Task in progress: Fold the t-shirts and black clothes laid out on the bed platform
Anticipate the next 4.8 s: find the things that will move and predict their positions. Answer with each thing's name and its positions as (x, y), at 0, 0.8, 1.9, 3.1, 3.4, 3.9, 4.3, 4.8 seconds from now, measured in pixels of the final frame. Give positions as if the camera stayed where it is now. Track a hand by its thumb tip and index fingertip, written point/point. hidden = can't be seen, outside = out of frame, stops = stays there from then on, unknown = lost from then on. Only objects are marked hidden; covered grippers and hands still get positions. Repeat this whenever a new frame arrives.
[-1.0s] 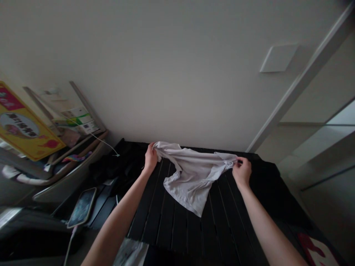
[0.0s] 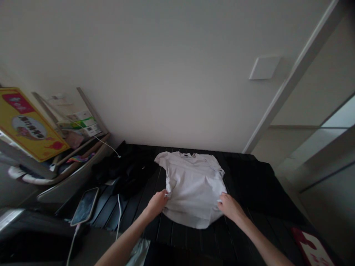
white t-shirt: (192, 187) (196, 201) (197, 199) (206, 201) (204, 203) (207, 205) (211, 207) (210, 207)
left hand: (166, 199)/(169, 194) (156, 217)/(159, 216) (160, 174)/(160, 173) (198, 179)/(203, 165) (188, 187)/(185, 174) (178, 212)/(176, 208) (199, 249)/(202, 224) (198, 222)/(200, 206)
right hand: (221, 202)/(220, 204) (237, 230)/(230, 219) (229, 179)/(234, 171) (204, 191)/(205, 181) (204, 191)/(206, 181) (204, 191)/(199, 182) (202, 189)/(198, 180) (215, 187)/(217, 180)

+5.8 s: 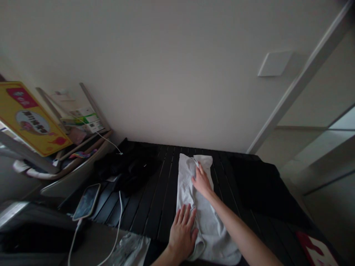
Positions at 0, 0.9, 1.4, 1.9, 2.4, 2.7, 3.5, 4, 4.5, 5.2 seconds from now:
white t-shirt: (200, 205) (199, 204) (196, 204) (196, 206) (194, 205) (191, 198) (192, 194) (213, 186) (276, 190) (267, 191)
left hand: (197, 232)/(196, 210) (197, 231)/(196, 210) (182, 264)/(192, 236) (178, 256)/(188, 248) (182, 202)/(182, 205) (182, 175)/(181, 163) (177, 192)/(174, 180) (209, 187)/(204, 174) (243, 195)/(241, 172) (163, 175)/(162, 165)
right hand: (194, 177)/(195, 165) (222, 224)/(219, 218) (217, 243)/(202, 227) outside/(201, 248) (213, 211)/(204, 204) (199, 181)/(199, 169) (209, 189)/(210, 191) (228, 183)/(224, 181) (263, 179)/(268, 171) (211, 195)/(215, 185)

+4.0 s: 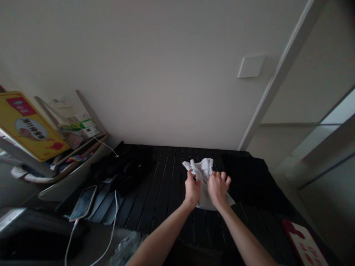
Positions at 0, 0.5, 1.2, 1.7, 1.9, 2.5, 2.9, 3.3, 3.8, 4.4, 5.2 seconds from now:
white t-shirt: (204, 183) (261, 183) (257, 184) stops
black t-shirt with small white logo: (130, 168) (130, 168) (130, 168) (131, 169) (130, 170) (173, 189) (181, 194) (180, 194) (182, 194) (188, 194) (171, 179)
crumpled black garment: hidden hidden hidden hidden hidden (128, 186) (128, 186) (137, 178) (123, 178) stops
left hand: (198, 182)/(194, 170) (229, 188)/(227, 166) (156, 174)/(156, 165) (123, 169)/(124, 168) (120, 168)/(123, 167) (177, 186)/(180, 182) (154, 183)/(151, 170) (139, 178)/(138, 169) (157, 181)/(159, 175) (197, 224)/(193, 199) (185, 215)/(178, 187)
right hand: (215, 177)/(212, 176) (247, 171)/(252, 164) (203, 191)/(207, 182) (202, 191)/(206, 182) (202, 191)/(207, 182) (203, 191)/(207, 182) (202, 192)/(207, 182) (201, 192)/(198, 190) (203, 190)/(200, 186) (195, 183)/(196, 181) (199, 168)/(200, 167)

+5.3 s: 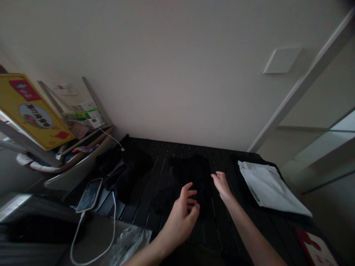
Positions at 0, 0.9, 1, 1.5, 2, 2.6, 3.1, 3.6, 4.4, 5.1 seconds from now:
black t-shirt with small white logo: (187, 182) (192, 185) (193, 185) (195, 188) (202, 188) (195, 187) (190, 173) (191, 172) (189, 182) (189, 177)
left hand: (195, 204)/(192, 184) (166, 197)/(167, 193) (168, 199)/(170, 197) (198, 193)/(201, 190) (179, 175)/(180, 174) (173, 165)/(171, 156) (159, 154)/(161, 154) (176, 157)/(177, 151) (169, 175)/(172, 165) (170, 168)/(171, 157)
right hand: (211, 172)/(213, 170) (224, 180)/(222, 175) (229, 181)/(226, 176) (212, 186)/(215, 174) (236, 175)/(237, 174) (216, 169)/(217, 160) (217, 153)/(216, 153) (201, 164)/(204, 156) (208, 183)/(209, 171) (207, 173)/(207, 164)

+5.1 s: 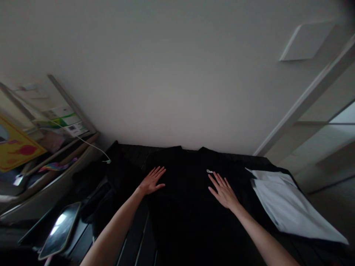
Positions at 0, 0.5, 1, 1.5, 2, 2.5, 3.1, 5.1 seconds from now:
black t-shirt with small white logo: (189, 199) (194, 207) (195, 228) (194, 235) (195, 240) (189, 226) (190, 212) (205, 217)
left hand: (165, 184)/(166, 170) (176, 230)/(180, 222) (165, 254)/(170, 251) outside/(174, 262) outside (157, 187)/(155, 177) (148, 167)/(140, 159) outside/(192, 243)
right hand: (210, 188)/(210, 176) (212, 191)/(213, 179) outside outside outside (205, 232)/(207, 213) (204, 231)/(206, 211) (208, 188)/(207, 184)

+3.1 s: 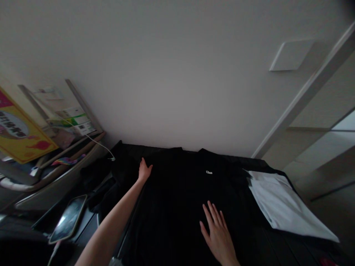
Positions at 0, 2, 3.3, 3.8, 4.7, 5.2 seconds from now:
black t-shirt with small white logo: (189, 207) (202, 211) (194, 203) (194, 216) (190, 235) (190, 255)
left hand: (150, 165)/(143, 157) (186, 260)/(189, 233) (186, 209)/(181, 193) (183, 217)/(182, 203) outside outside
right hand: (201, 224)/(203, 206) (206, 186)/(205, 183) (186, 161)/(187, 159) (212, 235)/(209, 223) outside outside

